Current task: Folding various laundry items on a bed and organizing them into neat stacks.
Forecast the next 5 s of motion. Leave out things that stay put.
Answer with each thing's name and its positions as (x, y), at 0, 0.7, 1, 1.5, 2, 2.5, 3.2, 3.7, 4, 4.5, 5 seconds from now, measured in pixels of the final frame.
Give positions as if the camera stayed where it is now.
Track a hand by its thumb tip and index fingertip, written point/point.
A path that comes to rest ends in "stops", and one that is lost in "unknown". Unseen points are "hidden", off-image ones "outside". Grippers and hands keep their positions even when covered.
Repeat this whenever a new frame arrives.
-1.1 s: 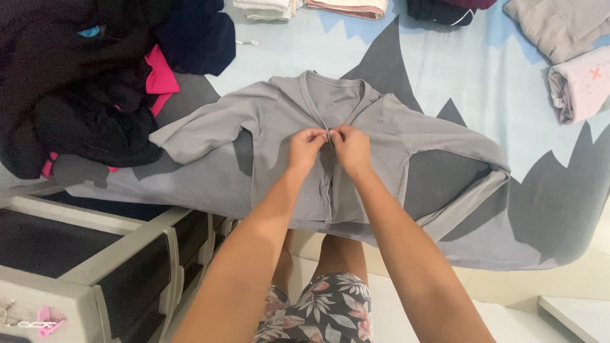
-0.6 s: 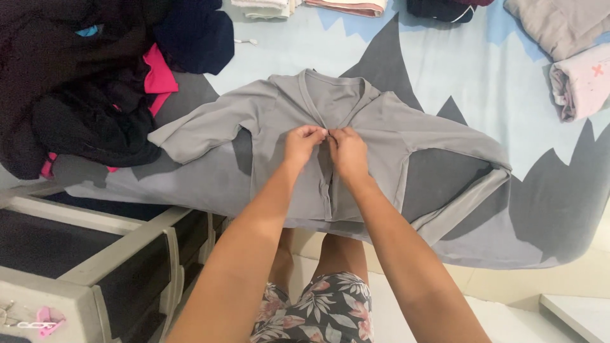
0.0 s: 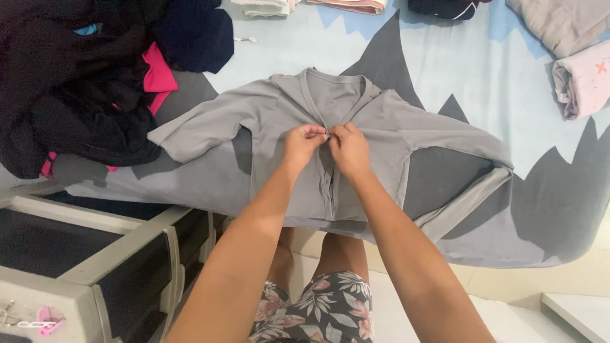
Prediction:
gray button-up cardigan: (330, 146) (333, 142) (332, 142) (332, 150) (338, 139) (335, 147) (338, 154) (334, 150) (337, 156) (337, 154) (333, 157)
left hand: (326, 136)/(325, 130) (311, 130)/(305, 117) (262, 105)/(261, 92) (283, 95)/(269, 76) (270, 69)/(271, 56) (319, 216)/(318, 198) (282, 220)/(280, 199) (250, 204)/(249, 197) (255, 214)/(255, 205) (320, 226)/(322, 211) (310, 215)/(309, 206)
right hand: (333, 136)/(331, 132) (363, 110)/(363, 106) (383, 97)/(392, 81) (397, 68)/(397, 75) (410, 76)/(416, 66) (349, 220)/(341, 198) (363, 236)/(363, 224) (406, 223)/(411, 215) (414, 231)/(422, 226) (336, 230)/(335, 216) (326, 233)/(327, 224)

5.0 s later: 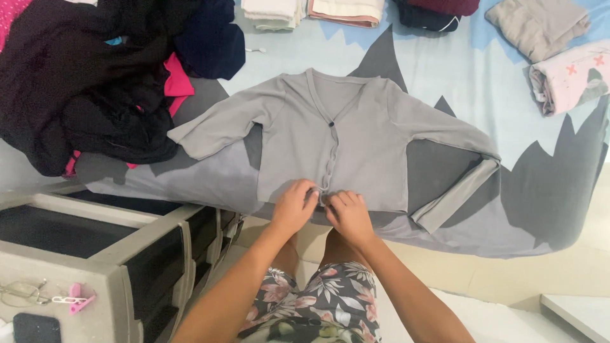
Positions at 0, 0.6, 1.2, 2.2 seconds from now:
left hand: (314, 192)/(312, 185) (334, 133)/(329, 130) (324, 133)/(322, 134) (324, 138)/(323, 134)
right hand: (328, 211)/(329, 202) (342, 154)/(337, 141) (334, 142)/(336, 134) (332, 142)/(335, 134)

